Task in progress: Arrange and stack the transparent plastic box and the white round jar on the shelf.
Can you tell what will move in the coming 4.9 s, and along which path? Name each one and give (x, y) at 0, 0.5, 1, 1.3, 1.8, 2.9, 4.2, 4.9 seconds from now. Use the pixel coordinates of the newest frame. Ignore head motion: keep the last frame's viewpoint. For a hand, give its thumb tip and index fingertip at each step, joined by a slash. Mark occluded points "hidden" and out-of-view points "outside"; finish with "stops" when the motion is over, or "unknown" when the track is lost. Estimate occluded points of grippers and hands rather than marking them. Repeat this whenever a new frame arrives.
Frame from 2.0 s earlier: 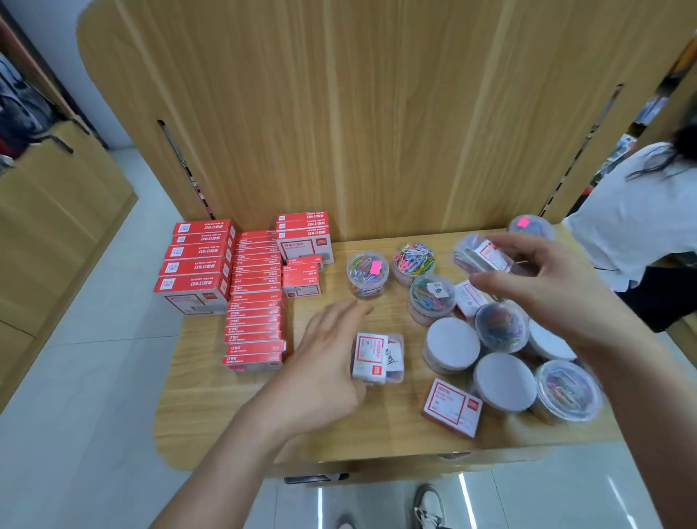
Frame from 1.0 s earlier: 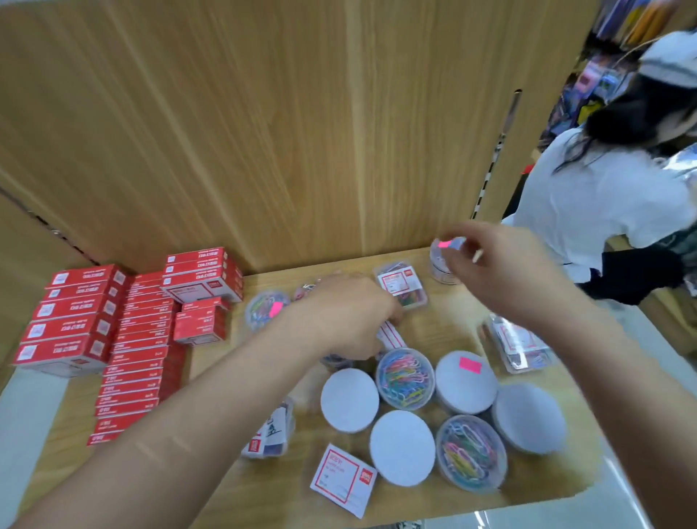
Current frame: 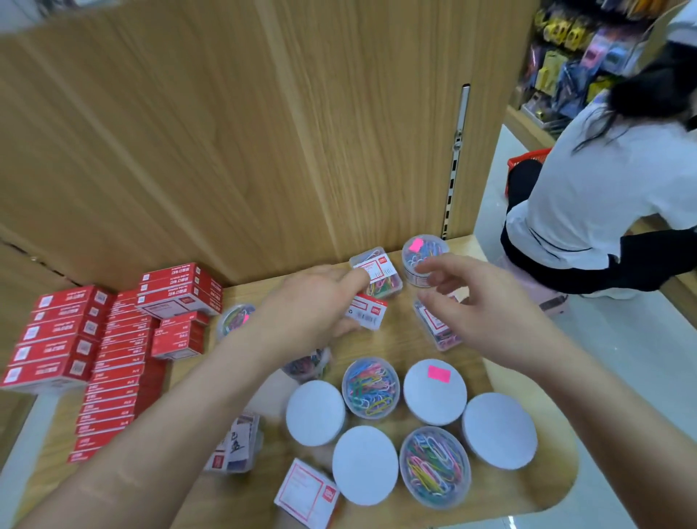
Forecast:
thin red and white staple box: (365, 311) (357, 289) (364, 313) (360, 297) (351, 342) (203, 523) (103, 464) (92, 469)
left hand: (366, 317)/(360, 283) (366, 337)/(374, 253) (389, 372)/(392, 256) (394, 342)/(356, 237) (327, 387)/(329, 281) outside/(161, 497) (93, 474)/(58, 417) (86, 469)/(43, 417)
right hand: (419, 289)/(414, 270) (387, 286)/(383, 271) (381, 283)/(370, 272) (372, 322)/(360, 285) (352, 340)/(337, 303) outside/(174, 523) (84, 528)/(85, 429) (72, 517)/outside

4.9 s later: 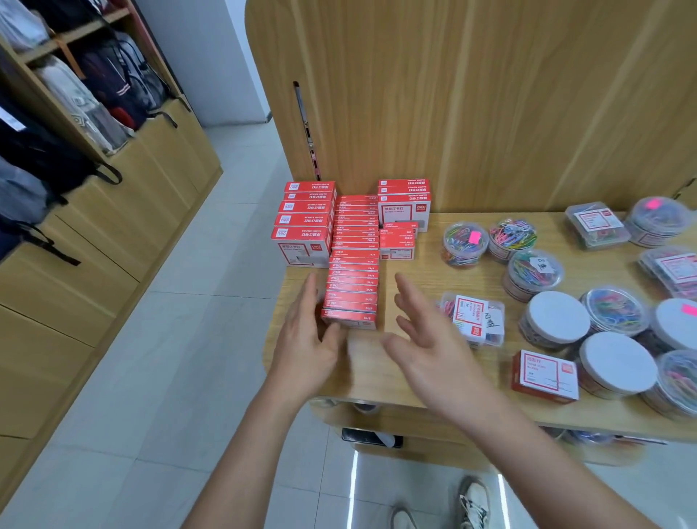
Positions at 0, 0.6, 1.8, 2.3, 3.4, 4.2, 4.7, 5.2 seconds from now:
clear rectangular box of paper clips: (597, 225) (597, 225) (597, 225) (597, 225) (597, 225) (597, 225) (582, 271) outside
clear paper clip tub with pink sticker: (658, 220) (658, 220) (691, 211) (654, 210) outside outside stops
clear tub of bright paper clips: (512, 239) (512, 239) hidden (520, 218) (648, 214) (655, 211) stops
small clear paper clip tub with pink sticker: (464, 244) (464, 244) (464, 244) (464, 244) (464, 244) (479, 246) (566, 211) (605, 211)
left hand: (340, 317)/(315, 267) (472, 288)/(486, 274) (594, 208)/(621, 202) (553, 226)/(528, 192) (661, 236)/(671, 197) (488, 248)/(493, 215) (588, 229)/(563, 192) (603, 237)/(610, 199)
right hand: (386, 331)/(380, 278) (612, 308)/(606, 260) outside/(683, 187) (648, 228)/(668, 182) outside (675, 241)/(656, 205) (619, 278)/(605, 246) outside

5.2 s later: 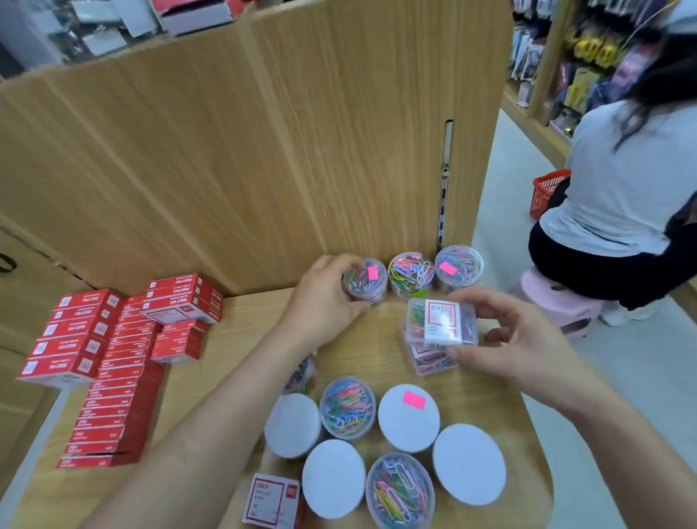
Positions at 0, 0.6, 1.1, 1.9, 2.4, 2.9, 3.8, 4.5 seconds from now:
clear rectangular box of paper clips: (441, 323) (351, 339) (356, 342) (359, 340) (368, 322) (438, 335) (331, 328) (448, 318)
clear rectangular box of paper clips: (429, 356) (429, 356) (429, 356) (429, 356) (437, 345) (454, 352) (341, 342) (451, 334)
clear paper clip tub with white sticker: (301, 374) (287, 339) (333, 262) (320, 287) stops
left hand: (368, 307)/(367, 268) (306, 338)/(288, 316) (351, 275)/(334, 236) (367, 356)/(366, 311) (379, 349)/(384, 302) (446, 363)/(442, 316) (332, 358)/(340, 310) (451, 358)/(451, 297)
right hand: (446, 356)/(443, 305) (349, 364)/(355, 310) (447, 282)/(471, 245) (423, 335)/(429, 296) (446, 369)/(422, 298) (454, 366)/(447, 289) (445, 291)/(462, 250) (455, 346)/(449, 288)

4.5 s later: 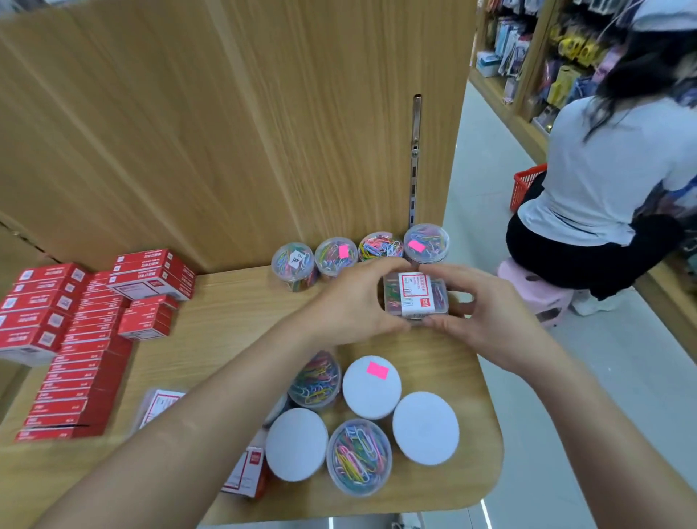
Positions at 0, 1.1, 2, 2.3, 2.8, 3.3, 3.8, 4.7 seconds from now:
clear rectangular box of paper clips: (415, 293) (440, 283) stops
clear rectangular box of paper clips: (417, 309) (442, 305) stops
clear round tub of paper clips: (315, 380) (315, 380) (430, 225) stops
clear round tub of paper clips: (359, 456) (359, 456) (359, 456) (359, 456) (359, 456) (353, 457) (376, 235) (369, 233)
left hand: (416, 331)/(419, 274) (341, 343)/(356, 315) (446, 242)/(428, 209) (438, 241)/(433, 219) (388, 442)/(361, 412) (370, 496)/(343, 440) (388, 254)/(374, 225) (339, 470)/(328, 397)
right hand: (421, 321)/(417, 265) (448, 306)/(464, 249) (451, 239)/(436, 227) (442, 240)/(440, 218) (398, 440)/(378, 367) (388, 415)/(372, 381) (452, 232)/(450, 217) (343, 410)/(333, 334)

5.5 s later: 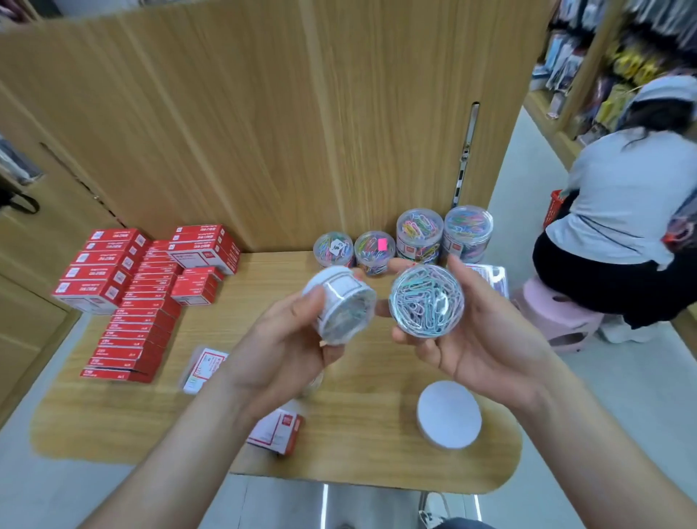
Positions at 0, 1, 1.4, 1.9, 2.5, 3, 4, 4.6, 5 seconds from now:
small clear paper clip tub with pink sticker: (375, 251) (375, 251) (375, 251) (375, 251) (375, 251) (375, 251) hidden (457, 208) (451, 210)
clear paper clip tub with white sticker: (333, 251) (333, 251) (333, 251) (333, 251) (333, 251) (333, 251) (312, 255) (404, 210) (401, 211)
white round jar with pink sticker: (426, 301) (376, 233) (368, 236) (373, 232) (373, 243) (389, 306) stops
white round jar: (341, 304) (328, 237) (329, 236) (337, 226) hidden hidden (341, 312) stops
left hand: (333, 296)/(363, 281) (345, 256)/(329, 206) (341, 259)/(323, 212) (385, 261)/(369, 203) (386, 267)/(361, 225) (403, 338)/(384, 282) (325, 282)/(317, 235) (422, 235)/(404, 193) (417, 245)/(393, 185)
right hand: (443, 257)/(383, 267) (365, 254)/(368, 201) (365, 258)/(370, 221) (441, 231)/(471, 172) (453, 249)/(468, 206) (438, 252)/(459, 209) (347, 250)/(331, 234) (443, 230)/(450, 177) (436, 241)/(465, 183)

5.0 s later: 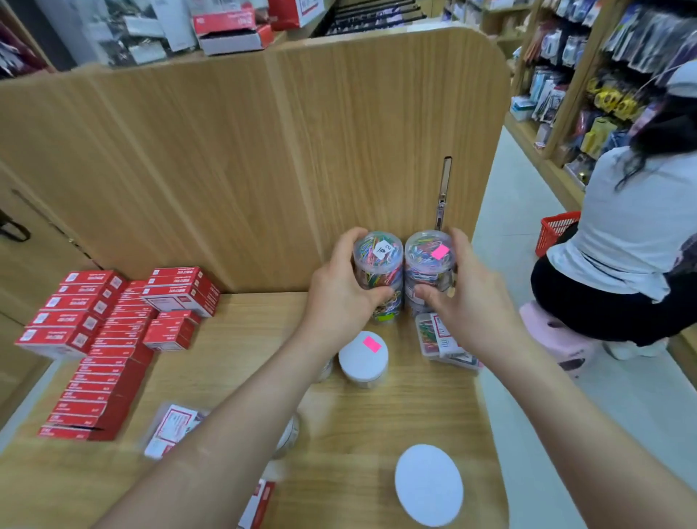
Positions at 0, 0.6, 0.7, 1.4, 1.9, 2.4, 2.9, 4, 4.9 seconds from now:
white round jar with pink sticker: (364, 358) (337, 323) (331, 309) (341, 298) stops
white round jar: (326, 369) (299, 332) (300, 314) (307, 293) (305, 299) stops
white round jar: (288, 434) (288, 434) (288, 434) (288, 434) (288, 434) (279, 369) (278, 278) (283, 285) (283, 285)
white round jar: (428, 484) (428, 484) (428, 484) (428, 484) (428, 484) (428, 484) (340, 362) (327, 282) (327, 282)
small red and white carton: (257, 505) (257, 505) (257, 505) (257, 505) (257, 505) (257, 505) (257, 505) (257, 505) (332, 414)
clear plastic box with two labels: (174, 431) (174, 431) (174, 431) (174, 431) (174, 431) (174, 431) (174, 431) (174, 431) (217, 481)
left hand: (395, 294)/(369, 232) (311, 351)/(309, 308) (313, 330)/(301, 295) (335, 315)/(316, 286) (324, 304)/(325, 296) (293, 374)/(286, 343) (292, 274)/(277, 263) (268, 322)/(264, 268) (284, 454)/(295, 388)
right hand: (414, 290)/(442, 231) (348, 351)/(345, 352) (344, 337)/(339, 336) (432, 274)/(454, 224) (412, 290)/(425, 245) outside/(375, 441) (327, 395)/(325, 334) (234, 451)/(250, 401) (336, 399)/(330, 419)

